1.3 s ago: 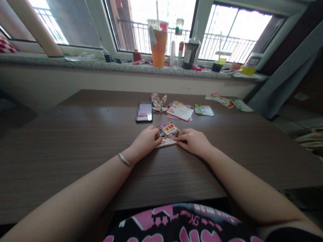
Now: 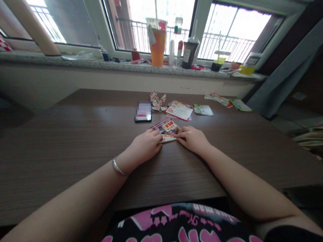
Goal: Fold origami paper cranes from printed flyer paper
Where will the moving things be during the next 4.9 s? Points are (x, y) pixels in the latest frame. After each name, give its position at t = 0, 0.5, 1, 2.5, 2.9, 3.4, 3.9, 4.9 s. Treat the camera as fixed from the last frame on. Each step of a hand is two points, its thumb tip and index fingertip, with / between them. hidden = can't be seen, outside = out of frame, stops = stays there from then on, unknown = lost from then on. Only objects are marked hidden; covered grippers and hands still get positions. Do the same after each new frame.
left hand: (162, 143)/(162, 142) (163, 141)/(166, 139) (166, 145)/(167, 138) (169, 151)/(174, 139) (168, 151)/(173, 139) (168, 151)/(173, 140) (165, 145)/(168, 129) (165, 139)/(163, 143)
right hand: (176, 139)/(175, 138) (176, 138)/(174, 138) (179, 138)/(179, 139) (178, 141)/(177, 142) (187, 139)/(186, 141) (192, 136)/(191, 138) (180, 139)/(176, 134) (183, 144)/(183, 145)

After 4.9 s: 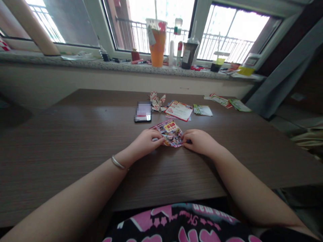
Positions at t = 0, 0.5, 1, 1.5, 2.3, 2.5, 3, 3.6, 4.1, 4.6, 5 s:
left hand: (165, 139)/(164, 144) (161, 136)/(158, 139) (161, 135)/(158, 138) (160, 135)/(158, 137) (165, 143)/(170, 141) (168, 146)/(172, 139) (172, 151)/(177, 141) stops
right hand: (183, 144)/(183, 146) (180, 143)/(183, 145) (179, 141)/(179, 141) (178, 141)/(178, 142) (178, 141)/(179, 142) (178, 141)/(178, 141) (180, 141)/(181, 141) (182, 141)/(180, 142) (187, 141)/(184, 144) (192, 141)/(188, 144) (197, 140)/(193, 143)

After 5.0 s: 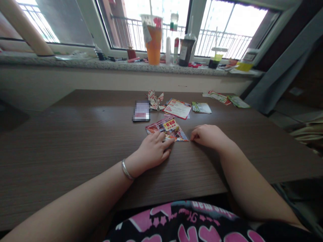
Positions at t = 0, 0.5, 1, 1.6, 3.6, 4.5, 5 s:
left hand: (170, 149)/(175, 140) (170, 149)/(175, 139) (174, 150)/(180, 141) (169, 150)/(172, 143) (145, 144)/(150, 146) (161, 137)/(163, 130) (166, 151)/(172, 139)
right hand: (195, 138)/(192, 141) (184, 140)/(181, 143) (182, 142)/(183, 145) (182, 141)/(184, 146) (185, 142)/(185, 145) (178, 143)/(176, 143) (177, 141)/(178, 143)

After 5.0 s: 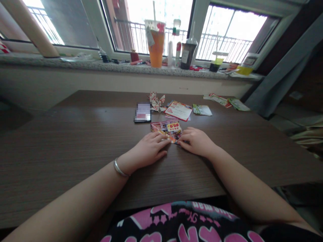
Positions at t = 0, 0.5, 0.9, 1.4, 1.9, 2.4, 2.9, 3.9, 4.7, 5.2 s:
colorful partly folded flyer paper: (169, 131) (169, 138) (169, 139) (171, 140) (171, 137) (173, 135) (178, 135) (180, 136) (181, 135) (179, 133)
left hand: (167, 152)/(173, 140) (166, 148)/(164, 146) (164, 148)/(169, 144) (163, 145)/(163, 144) (164, 148)/(165, 142) (164, 149)/(169, 143) (167, 153)/(172, 138) (169, 158)/(176, 142) (167, 155)/(176, 144) (167, 156)/(176, 145)
right hand: (178, 142)/(179, 144) (179, 140)/(175, 137) (179, 142)/(174, 137) (178, 151)/(171, 141) (181, 151)/(172, 145) (181, 143)/(179, 144) (182, 135)/(184, 139) (186, 135)/(189, 137) (185, 133)/(186, 130) (177, 143)/(178, 142)

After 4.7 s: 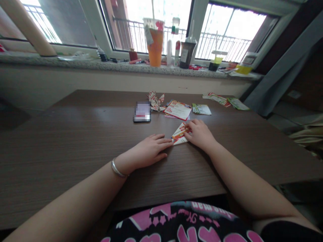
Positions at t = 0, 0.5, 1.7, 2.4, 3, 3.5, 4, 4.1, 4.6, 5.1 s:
left hand: (166, 155)/(175, 144) (166, 156)/(175, 145) (167, 147)/(170, 146) (168, 149)/(173, 146) (166, 148)/(169, 147) (161, 149)/(165, 150) (161, 146)/(167, 145) (163, 148)/(170, 145) (165, 149)/(171, 146) (165, 149)/(171, 147)
right hand: (184, 133)/(185, 129) (176, 142)/(177, 141) (176, 138)/(179, 139) stops

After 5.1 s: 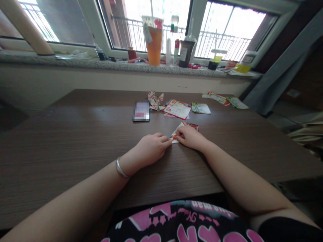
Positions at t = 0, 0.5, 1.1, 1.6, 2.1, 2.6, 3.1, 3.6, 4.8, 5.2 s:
colorful partly folded flyer paper: (177, 132) (177, 133) (177, 133) (177, 133) (174, 133) (172, 132) (173, 131) (174, 131) (170, 131) (171, 131)
left hand: (165, 148)/(171, 146) (164, 148)/(170, 146) (158, 147)/(166, 147) (155, 146)/(164, 148) (165, 146)/(170, 146) (167, 147)/(165, 147) (169, 146)/(174, 143) (168, 146)/(174, 143) (170, 149)/(172, 140) (170, 149)/(172, 140)
right hand: (175, 137)/(179, 139) (176, 137)/(179, 138) (176, 137)/(179, 138) (175, 137)/(179, 139) (172, 139)/(174, 140) (175, 135)/(175, 122) (179, 129)/(179, 128) (180, 129)/(180, 130) (171, 142)/(174, 126) (176, 135)/(178, 123)

